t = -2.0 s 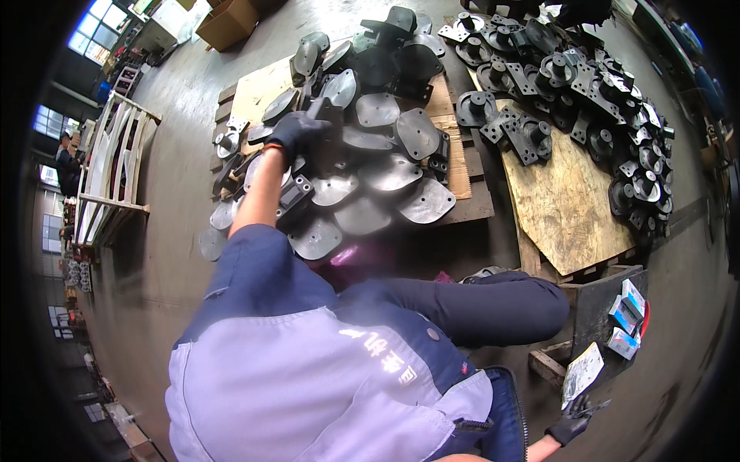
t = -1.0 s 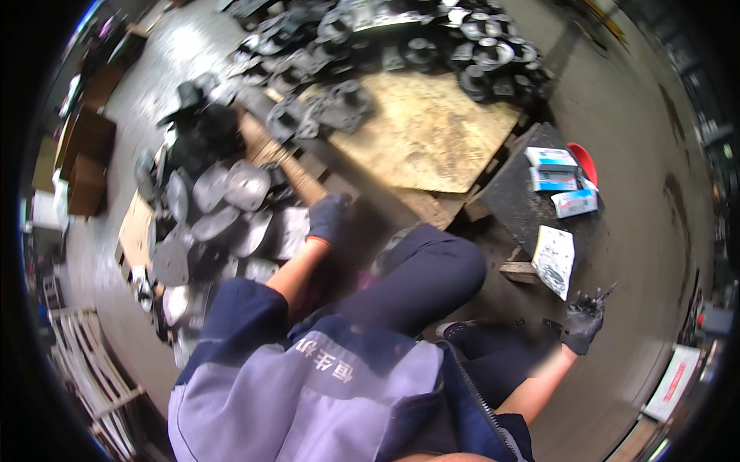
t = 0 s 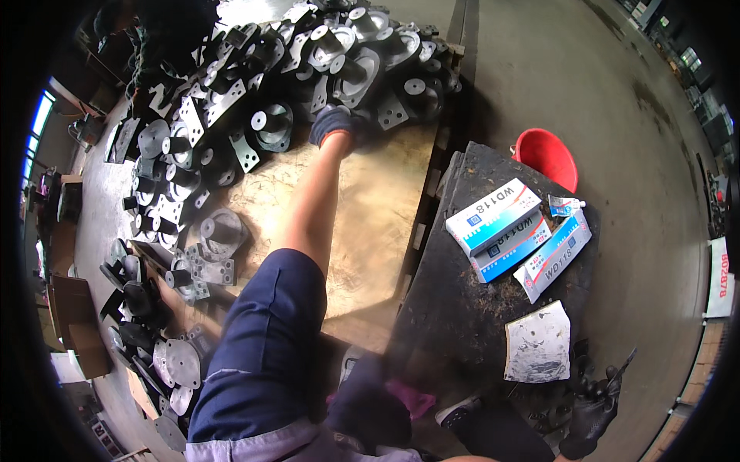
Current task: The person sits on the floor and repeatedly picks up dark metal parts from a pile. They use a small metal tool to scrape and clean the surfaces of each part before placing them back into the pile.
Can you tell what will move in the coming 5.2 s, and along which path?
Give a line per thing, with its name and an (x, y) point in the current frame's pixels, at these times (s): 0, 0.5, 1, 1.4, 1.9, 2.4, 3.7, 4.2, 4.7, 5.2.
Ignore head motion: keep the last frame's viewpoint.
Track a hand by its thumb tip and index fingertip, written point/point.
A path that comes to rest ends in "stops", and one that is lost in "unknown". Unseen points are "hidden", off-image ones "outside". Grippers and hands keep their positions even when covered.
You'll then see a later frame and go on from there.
dark metal bracket with oval plate: (350, 76) (353, 77) (366, 88) (367, 88) (362, 109) (331, 152) (332, 262) (336, 280) (294, 281) (291, 281)
dark metal bracket with oval plate: (361, 125) (361, 125) (361, 125) (361, 125) (377, 158) (363, 194) stops
left hand: (361, 119)/(342, 118) (357, 72)/(353, 55) (338, 94)/(334, 90) (374, 121)/(361, 117) (380, 142)/(362, 140) (343, 127)/(337, 109) (352, 281)/(344, 263) (325, 287)/(320, 269) (221, 304)/(227, 296) (268, 292)/(280, 283)
right hand: (613, 383)/(611, 369) (613, 380)/(611, 367) (612, 377)/(610, 362) (616, 377)/(615, 362) (613, 374)/(612, 358) (611, 376)/(612, 358) (612, 379)/(613, 360) (610, 376)/(605, 360) (612, 374)/(613, 353) (611, 383)/(610, 360)

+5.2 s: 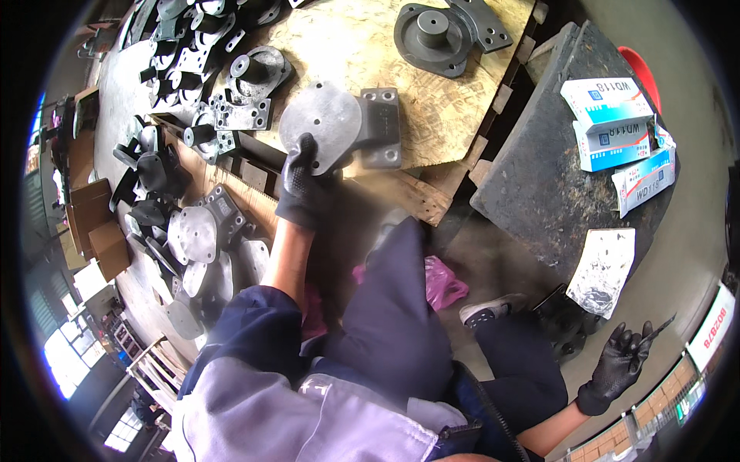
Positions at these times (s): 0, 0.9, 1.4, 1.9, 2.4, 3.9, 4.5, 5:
dark metal bracket with oval plate: (338, 127) (444, 167) (514, 128) (514, 125) (525, 128) (572, 224) stops
small flat metal scraper: (661, 327) (644, 343) (638, 335) (597, 298) (590, 288) (598, 284) stops
left hand: (308, 136)/(324, 128) (382, 180)/(409, 140) (475, 155)/(503, 133) (486, 92)/(486, 102) (505, 83)/(493, 59) (542, 288)/(582, 259) (539, 285)/(583, 257) (563, 281)/(602, 258)
right hand: (642, 347)/(647, 322) (629, 370)/(628, 338) (627, 353)/(622, 333) (585, 314)/(584, 309) (580, 306)/(577, 302) (594, 294)/(593, 289) (595, 296)/(597, 288) (590, 291)/(584, 288)

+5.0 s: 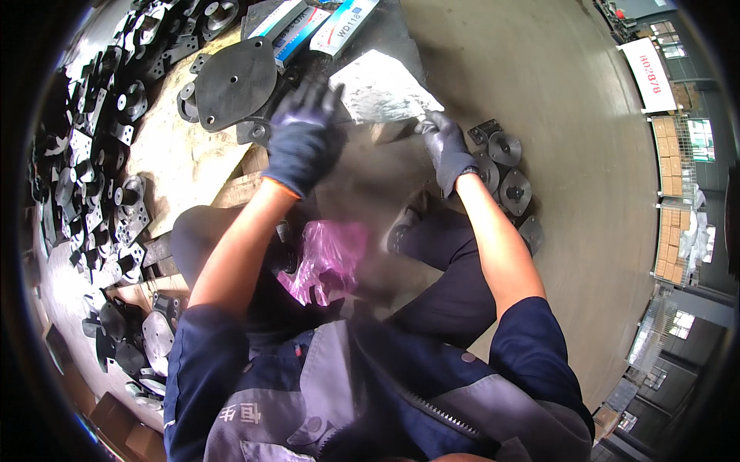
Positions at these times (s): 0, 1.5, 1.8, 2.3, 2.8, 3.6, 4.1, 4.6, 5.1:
dark metal bracket with oval plate: (243, 88) (250, 88) (245, 88) (249, 88) (250, 87) (255, 84) (247, 88) (261, 88) (243, 90)
small flat metal scraper: (421, 115) (261, 120) (249, 123) (263, 111) (276, 100) (256, 117) (280, 99) (438, 88) (440, 116)
left hand: (332, 125)/(327, 84) (212, 85)/(206, 79) (210, 87)/(204, 77) (214, 93)/(204, 77) (213, 87)/(205, 78) (215, 88)/(206, 74) (208, 94)/(198, 83) (202, 82)/(207, 82) (212, 85)/(182, 96)
right hand: (418, 122)/(413, 126) (294, 98)/(262, 94) (278, 103)/(249, 109) (281, 100)/(269, 101) (304, 85)/(284, 89) (289, 105)/(261, 102) (311, 86)/(287, 87) (448, 103)/(440, 100) (443, 130)/(438, 128)

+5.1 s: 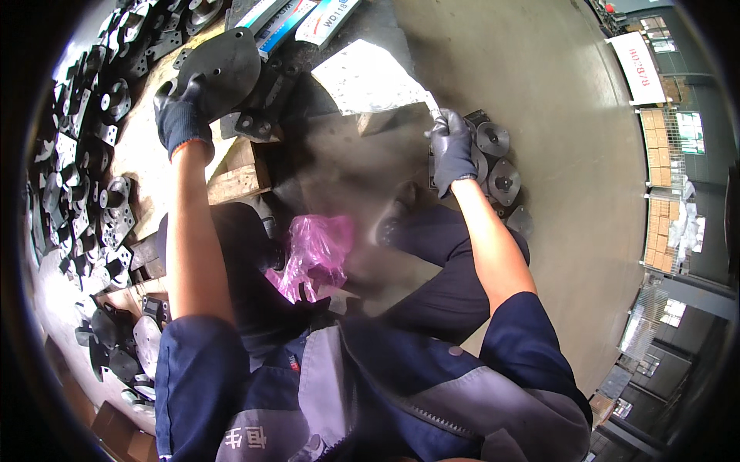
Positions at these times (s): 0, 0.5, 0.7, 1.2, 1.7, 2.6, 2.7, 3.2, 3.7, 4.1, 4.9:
small flat metal scraper: (432, 106) (420, 110) (432, 109) (407, 114) (415, 104) (382, 111) (385, 114) (402, 111) (425, 111) (420, 111) (381, 119)
left hand: (201, 76)/(170, 88) (331, 125)/(323, 85) (336, 120)/(327, 99) (332, 109)/(326, 107) (335, 121)/(328, 109) (336, 125)/(330, 108) (335, 126)/(331, 108) (334, 126)/(329, 112) (334, 126)/(329, 112) (333, 125)/(328, 110) (329, 116)/(329, 100)
right hand: (436, 120)/(430, 119) (428, 126)/(426, 126) (431, 126)/(429, 124) (417, 122)/(414, 124) (419, 114)/(416, 115) (390, 107)/(385, 120) (401, 105)/(394, 117) (407, 113)/(402, 120) (425, 122)/(419, 128) (422, 121)/(419, 126) (398, 124)/(395, 133)

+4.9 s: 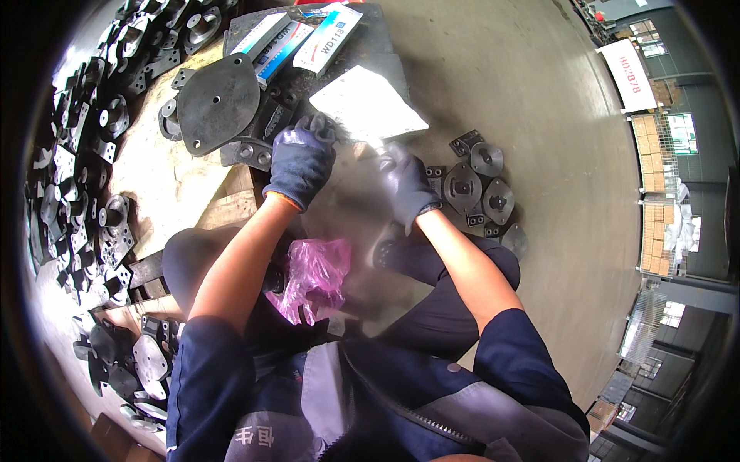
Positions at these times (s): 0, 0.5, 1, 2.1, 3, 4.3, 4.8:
small flat metal scraper: (377, 146) (416, 130) (423, 136) (269, 114) (249, 123) (261, 112) (283, 113)
left hand: (327, 143)/(327, 128) (325, 146)/(326, 134) (323, 140)/(324, 129) (191, 84)/(189, 101) unknown
right hand: (394, 150)/(391, 159) (411, 142)/(408, 146) (412, 147)/(407, 154) (299, 106)/(280, 100) (272, 102)/(249, 106) (289, 85)/(259, 94) (302, 127)/(293, 109)

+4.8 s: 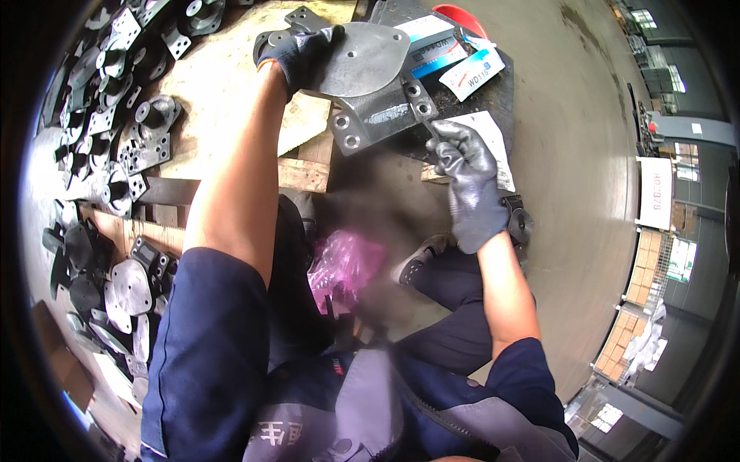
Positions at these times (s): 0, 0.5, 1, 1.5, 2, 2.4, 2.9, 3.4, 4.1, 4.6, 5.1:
small flat metal scraper: (427, 124) (417, 125) (413, 128) (396, 139) (417, 130) (416, 133) (408, 130) (390, 139) (393, 134) (388, 132) (428, 118)
left hand: (334, 32)/(314, 49) (341, 31)/(322, 54) (345, 41)/(329, 48) (331, 46)/(329, 35) (340, 31)/(324, 55) (339, 30)/(321, 54) (340, 31)/(319, 49) (333, 31)/(314, 52) (337, 30)/(316, 47) (335, 31)/(313, 45) (342, 33)/(322, 42)
right hand: (439, 147)/(439, 127) (420, 154)/(431, 135) (416, 148)/(421, 134) (408, 151)/(406, 143) (420, 150)/(427, 136) (422, 155)/(426, 142) (414, 149)/(420, 139) (398, 157)/(400, 147) (404, 155)/(404, 147) (399, 150)/(399, 143) (429, 161)/(437, 131)

